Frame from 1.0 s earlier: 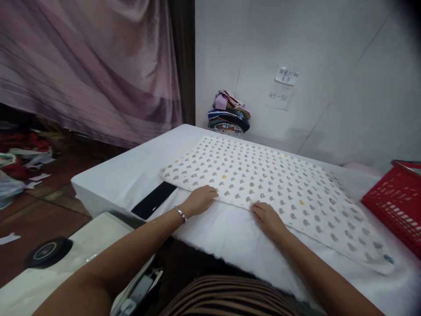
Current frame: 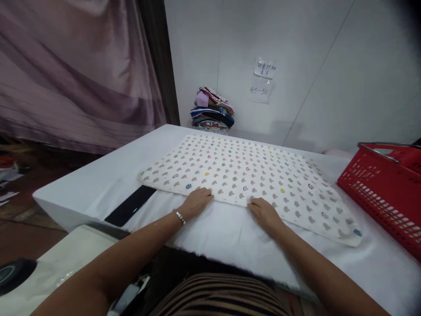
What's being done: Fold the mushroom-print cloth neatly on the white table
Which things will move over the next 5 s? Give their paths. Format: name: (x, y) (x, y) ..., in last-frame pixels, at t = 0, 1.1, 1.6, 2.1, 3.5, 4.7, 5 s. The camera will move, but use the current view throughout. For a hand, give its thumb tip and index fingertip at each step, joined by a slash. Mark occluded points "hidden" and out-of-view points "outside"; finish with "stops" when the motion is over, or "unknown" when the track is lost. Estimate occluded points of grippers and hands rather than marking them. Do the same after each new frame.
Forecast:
white mushroom-print cloth: (247, 171) (233, 161) (232, 161) (232, 161) (234, 166) stops
left hand: (211, 199)/(212, 200) (241, 201)/(245, 202) (241, 201)/(245, 202) (243, 202)/(244, 201) (241, 202)/(243, 204) (239, 200)/(241, 203) (241, 203)/(240, 207)
right hand: (252, 208)/(247, 209) (354, 234)/(348, 231) (355, 225)/(360, 232) unknown

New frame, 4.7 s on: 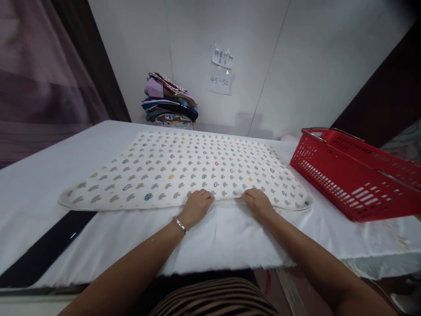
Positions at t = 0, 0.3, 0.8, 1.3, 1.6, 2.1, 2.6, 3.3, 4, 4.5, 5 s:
white mushroom-print cloth: (200, 163) (201, 164) (200, 165) (203, 168) (210, 167) (208, 167) (207, 169) (209, 169) (209, 166) stops
left hand: (209, 200)/(211, 203) (211, 203)/(210, 207) (208, 203)/(210, 207) (205, 208)/(210, 210) (208, 211)/(210, 210) (199, 211)/(203, 207) (186, 210)/(190, 208) (156, 208)/(159, 210) (158, 202)/(161, 203) (156, 207)/(160, 207) (155, 199)/(159, 199)
right hand: (246, 200)/(241, 200) (244, 203)/(241, 207) (245, 203)/(242, 206) (246, 210)/(238, 207) (232, 209)/(225, 207) (228, 209)/(221, 207) (213, 210)/(205, 209) (211, 209)/(205, 209) (206, 203)/(202, 205) (207, 208)/(203, 212) (208, 200)/(203, 202)

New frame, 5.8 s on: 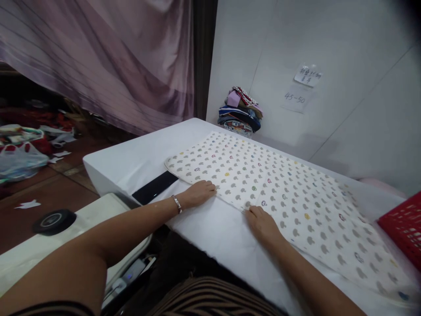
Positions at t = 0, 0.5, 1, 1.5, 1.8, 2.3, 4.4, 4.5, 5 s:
left hand: (214, 194)/(212, 196) (212, 194)/(209, 198) (212, 193)/(212, 195) (212, 195)/(212, 196) (212, 200)/(215, 195) (212, 196)/(211, 198) (167, 167)/(163, 169) (166, 166)/(164, 169) (163, 164)/(162, 168)
right hand: (251, 216)/(248, 218) (254, 220)/(246, 219) (247, 218)/(243, 217) (233, 208)/(230, 210) (232, 207)/(228, 209) (222, 200)/(218, 201) (207, 193)/(202, 194) (205, 192)/(201, 193) (201, 191)/(196, 191)

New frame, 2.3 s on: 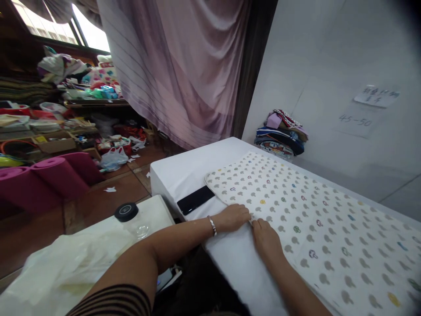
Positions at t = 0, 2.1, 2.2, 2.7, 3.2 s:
left hand: (247, 220)/(246, 222) (207, 180)/(203, 182) (206, 179)/(203, 181) (204, 177)/(202, 180) (202, 176)/(200, 179)
right hand: (258, 228)/(253, 228) (241, 216)/(236, 215) (240, 214)/(236, 213) (236, 211)/(230, 210) (232, 213)/(227, 208)

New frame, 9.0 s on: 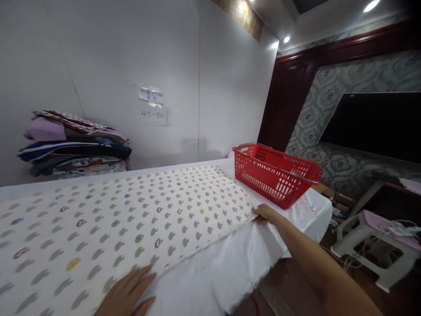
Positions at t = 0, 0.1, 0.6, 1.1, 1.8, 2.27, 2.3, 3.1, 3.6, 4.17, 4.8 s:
white mushroom-print cloth: (122, 219) (122, 219) (132, 223) (141, 224) stops
left hand: (148, 301)/(154, 275) (150, 297)/(155, 276) (148, 279)/(149, 290) (132, 301)/(139, 298) outside outside outside outside outside outside outside
right hand: (251, 212)/(253, 213) (252, 212)/(254, 213) (252, 215)/(259, 219) (232, 221)/(229, 211) (162, 283)/(155, 284) (130, 297)/(124, 304) (130, 296)/(124, 304) (131, 299)/(130, 307) (136, 292)/(127, 303) (134, 295)/(124, 306) (127, 303)/(123, 307)

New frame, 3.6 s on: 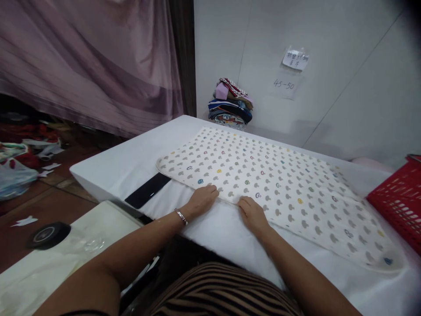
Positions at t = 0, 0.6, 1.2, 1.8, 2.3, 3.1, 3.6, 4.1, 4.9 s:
white mushroom-print cloth: (260, 173) (260, 172) (260, 172) (259, 172) (260, 173) (260, 173) (259, 174) (256, 173) (251, 169)
left hand: (214, 195)/(213, 199) (220, 199)/(218, 202) (219, 201)/(218, 203) (219, 200)/(218, 202) (223, 201)/(221, 204) (221, 202)/(219, 207) (222, 204)/(225, 202) (216, 202)/(216, 202) (151, 165)/(148, 170)
right hand: (242, 206)/(236, 207) (241, 207)/(235, 207) (237, 207)/(233, 207) (237, 205)/(233, 207) (236, 206)/(232, 207) (237, 206)/(233, 206) (231, 204)/(228, 205) (224, 202)/(222, 204) (214, 198)/(211, 200)

